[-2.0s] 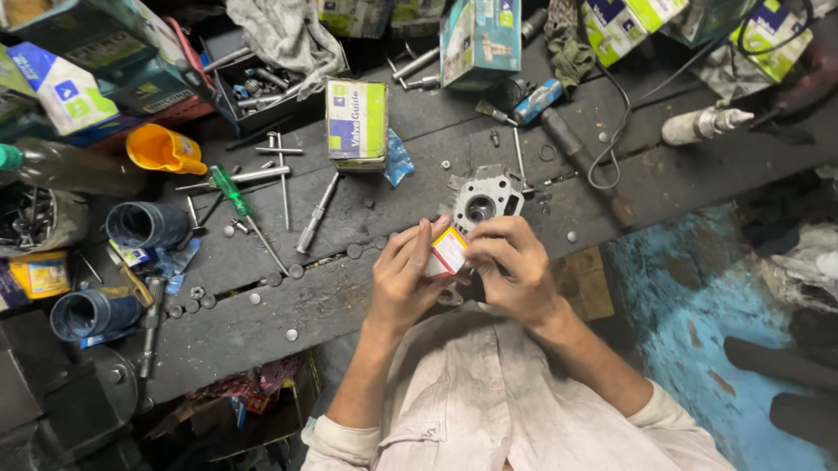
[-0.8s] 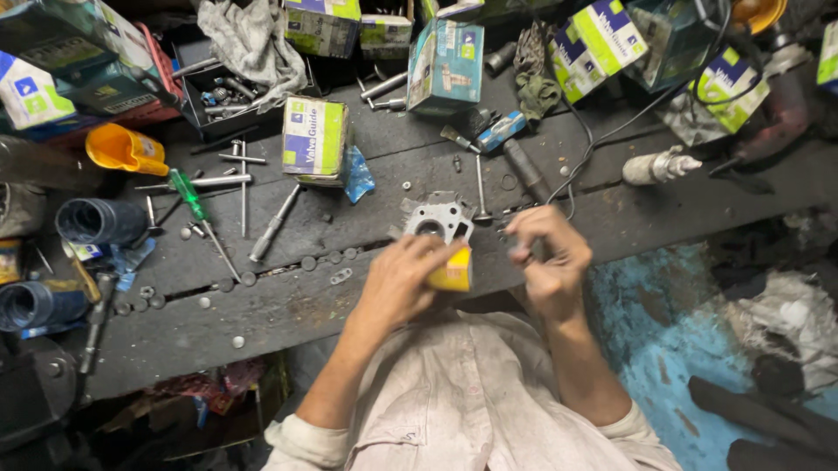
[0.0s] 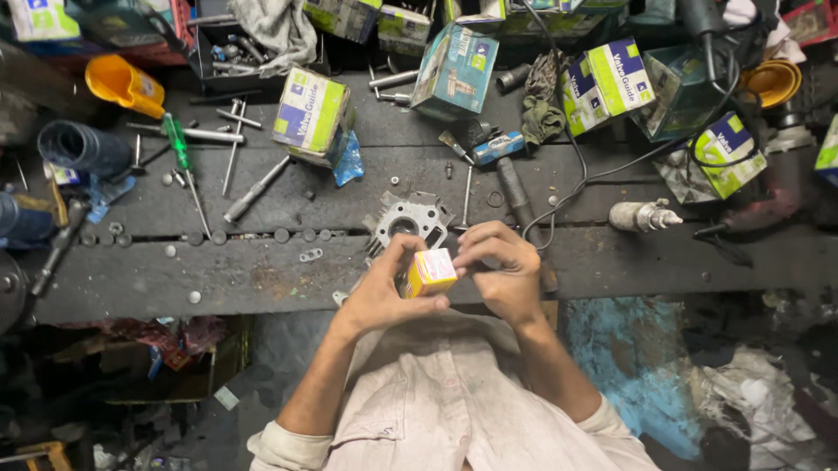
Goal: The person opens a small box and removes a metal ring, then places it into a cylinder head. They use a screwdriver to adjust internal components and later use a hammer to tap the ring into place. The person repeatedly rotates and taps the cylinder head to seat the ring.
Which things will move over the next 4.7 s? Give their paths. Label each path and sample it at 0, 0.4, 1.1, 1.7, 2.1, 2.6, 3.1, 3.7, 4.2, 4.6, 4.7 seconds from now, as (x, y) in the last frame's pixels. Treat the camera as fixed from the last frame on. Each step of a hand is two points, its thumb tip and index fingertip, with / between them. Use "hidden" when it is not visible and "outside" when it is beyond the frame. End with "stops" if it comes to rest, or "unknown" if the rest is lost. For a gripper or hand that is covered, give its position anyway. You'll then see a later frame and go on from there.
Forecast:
small yellow box: (431, 272) (427, 261) (348, 266) (298, 233) (449, 256) (439, 268) (435, 268) (425, 243) (439, 281) stops
clear plastic wrapper strip: hidden (448, 271) (422, 296) (480, 333) stops
left hand: (439, 299)/(428, 249) (418, 285)/(420, 234) (331, 257)/(366, 231) (281, 229)/(286, 201) (445, 272)/(434, 220) (429, 283)/(425, 245) (433, 281)/(426, 245) (415, 256)/(404, 226) (425, 289)/(438, 247) (439, 298)/(441, 249) (427, 294)/(433, 250)
right hand: (463, 265)/(460, 257) (461, 262)/(463, 260) (451, 296)/(439, 287) (562, 298)/(572, 288) (451, 275)/(463, 221) (457, 272)/(458, 240) (448, 277)/(446, 263) (507, 281)/(488, 249) (450, 294)/(453, 262) (452, 296)/(456, 271) (449, 295)/(472, 295)

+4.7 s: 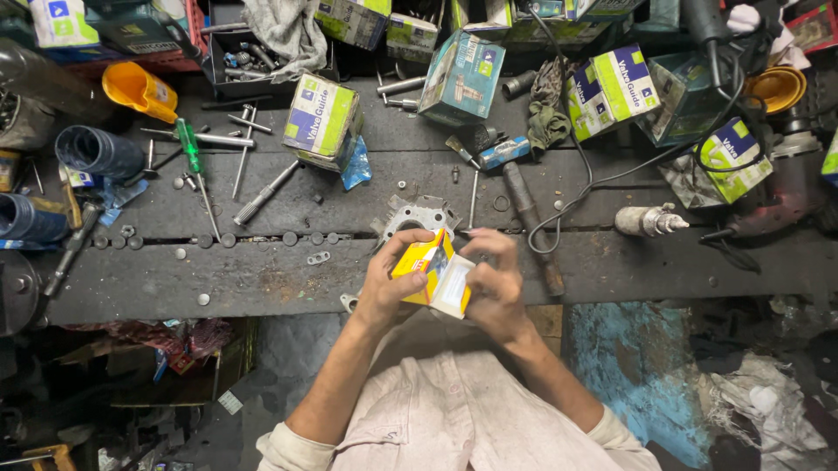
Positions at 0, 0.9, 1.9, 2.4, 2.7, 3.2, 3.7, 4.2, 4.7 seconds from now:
small yellow box: (433, 272) (427, 281) (390, 272) (375, 272) (382, 281) (301, 288) (243, 343) hidden hidden
blue-striped plastic packet: hidden hidden (468, 205) (392, 140) (392, 140) (392, 140) (392, 140) (388, 142) (371, 195)
red-striped plastic packet: hidden hidden (431, 217) (372, 119) stops
left hand: (427, 281)/(432, 239) (435, 290)/(433, 250) (342, 267)/(390, 239) (332, 268)/(372, 242) (384, 286)/(389, 248) (261, 305)/(264, 274) (212, 344)/(217, 337) (205, 320)/(202, 310) (288, 278)/(297, 263)
right hand: (448, 284)/(471, 281) (438, 305)/(431, 274) (445, 219)/(448, 186) (429, 256)/(423, 233) (417, 274)/(399, 270) (408, 277)/(401, 249) (463, 217)/(464, 210) (398, 155)/(383, 130) (385, 212)/(377, 199)

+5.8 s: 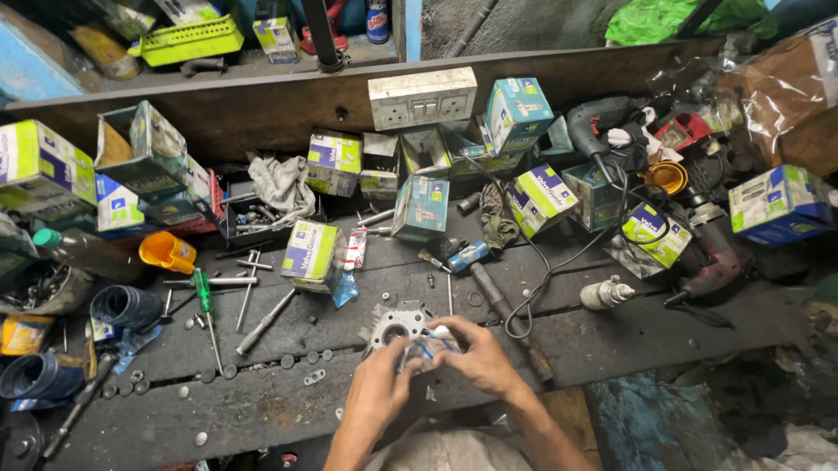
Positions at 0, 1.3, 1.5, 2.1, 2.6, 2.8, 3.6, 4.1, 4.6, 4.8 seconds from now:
blue-striped plastic packet: (428, 348) (396, 388) (390, 405) (347, 431) (310, 466) outside hidden hidden hidden hidden
red-striped plastic packet: (355, 249) (355, 249) (355, 249) (355, 249) (355, 249) (355, 249) (349, 251) (356, 367) (400, 362) (402, 364)
small metal engine valve: hidden hidden hidden hidden (358, 423) (367, 383) (395, 270) stops
left hand: (414, 363)/(408, 345) (379, 396)/(393, 378) (359, 401)/(379, 388) (319, 447)/(334, 419) (272, 467)/(270, 452) outside outside/(282, 455) (353, 406)/(308, 364) (377, 369)/(377, 350) (377, 382)/(387, 362)
right hand: (435, 353)/(431, 334) (414, 388)/(411, 370) (398, 393)/(394, 382) (355, 417)/(362, 404) (377, 419)/(379, 412) (402, 305)/(409, 300) (337, 230)/(333, 224) (359, 345)/(352, 335) (409, 349)/(413, 339) (407, 356)/(399, 346)

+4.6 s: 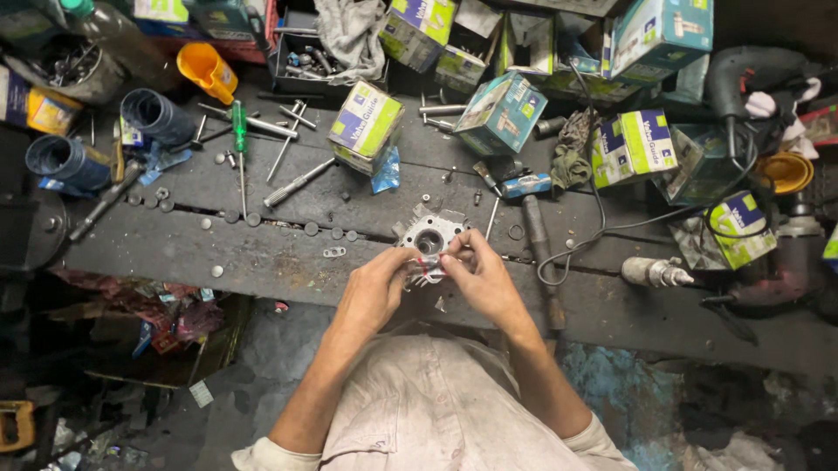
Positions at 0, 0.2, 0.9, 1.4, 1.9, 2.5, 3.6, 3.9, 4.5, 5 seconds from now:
metal cylinder head: (429, 239) (429, 239) (429, 239) (429, 239) (429, 239) (430, 248) (377, 250) stops
green-handled screwdriver: (241, 149) (241, 149) (241, 149) (241, 149) (241, 149) (241, 149) (241, 149) (241, 149) (302, 155) (515, 357)
red-striped plastic packet: (429, 267) (430, 270) (384, 261) (371, 270) (273, 345) (285, 313) (285, 313) hidden hidden hidden
left hand: (409, 267)/(415, 250) (404, 278)/(419, 263) (374, 271)/(377, 265) (358, 286)/(360, 261) (246, 357)/(249, 309) (440, 290)/(395, 230) (383, 303)/(366, 285) (257, 172)/(249, 175) (278, 172)/(278, 167) (355, 301)/(372, 211)
right hand: (442, 258)/(449, 250) (437, 264)/(433, 252) (399, 246)/(400, 214) (395, 277)/(399, 266) (491, 202)/(497, 195) (482, 191)/(484, 184) (463, 238)/(457, 236) (444, 252)/(438, 249) (434, 232)/(422, 213) (496, 356)/(530, 299)

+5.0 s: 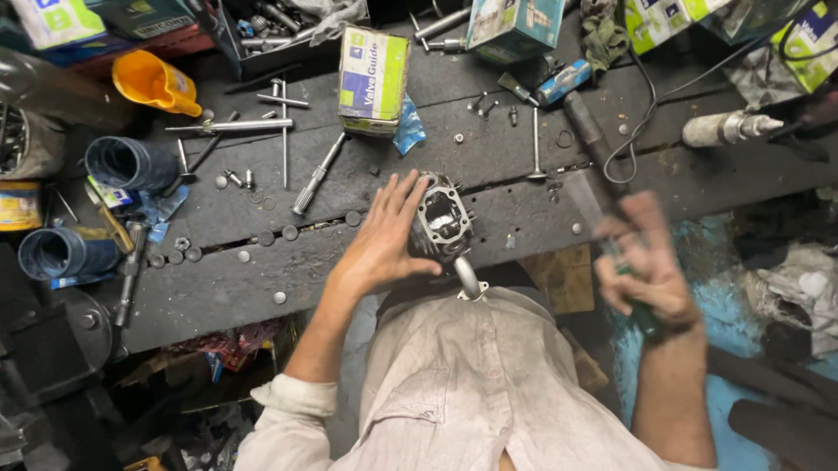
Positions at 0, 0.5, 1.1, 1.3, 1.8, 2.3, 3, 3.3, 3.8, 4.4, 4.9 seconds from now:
metal cylinder head: (440, 217) (452, 212) (451, 213) (450, 213) (452, 217) (445, 203) (452, 219) (455, 223) (458, 226) (455, 225) (453, 220)
green-handled screwdriver: (618, 268) (512, 250) (482, 229) (483, 230) (484, 238) (651, 179) (583, 210) (500, 238) (499, 239) (505, 236) (502, 244)
left hand: (437, 274)/(422, 176) (478, 245)/(417, 191) (468, 255)/(415, 190) (467, 258)/(413, 192) (469, 259)/(415, 195) (446, 243)/(501, 195) (473, 219)/(416, 197) (484, 272)/(410, 204) (485, 276)/(413, 212) (481, 279)/(410, 212) (473, 270)/(408, 207)
right hand: (609, 277)/(620, 207) (529, 278)/(527, 230) (512, 265)/(486, 224) (497, 259)/(480, 228) (499, 266)/(487, 241) (647, 197)/(636, 177) (581, 232)/(570, 206) (516, 265)/(498, 238) (519, 266)/(508, 248) (516, 262)/(505, 245) (516, 249)/(502, 256)

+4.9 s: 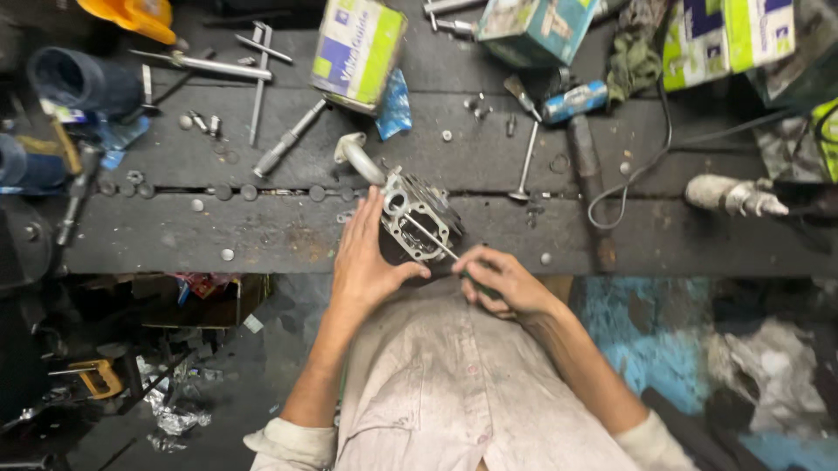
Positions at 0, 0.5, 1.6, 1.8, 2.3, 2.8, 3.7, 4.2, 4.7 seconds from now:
metal cylinder head: (419, 218) (441, 225) (439, 217) (438, 221) (434, 230) (432, 232) (436, 226) stops
green-handled screwdriver: (457, 259) (581, 255) (502, 216) (488, 209) stops
small metal engine valve: (473, 101) (473, 101) (473, 101) (471, 102) (440, 222) (430, 228) (436, 223) hidden hidden
left hand: (425, 275)/(374, 194) (418, 158)/(363, 109) (387, 257)/(405, 245) (402, 246)/(412, 246) (402, 253)/(413, 243) (411, 263)/(394, 265) (408, 253)/(408, 251) stops
right hand: (474, 265)/(459, 268) (569, 256)/(571, 239) (477, 127)/(480, 100) (462, 84)/(460, 75) (453, 226)/(452, 178) (430, 236)/(433, 222) (443, 252)/(438, 225) (433, 244)/(434, 226) (432, 239)/(436, 223)

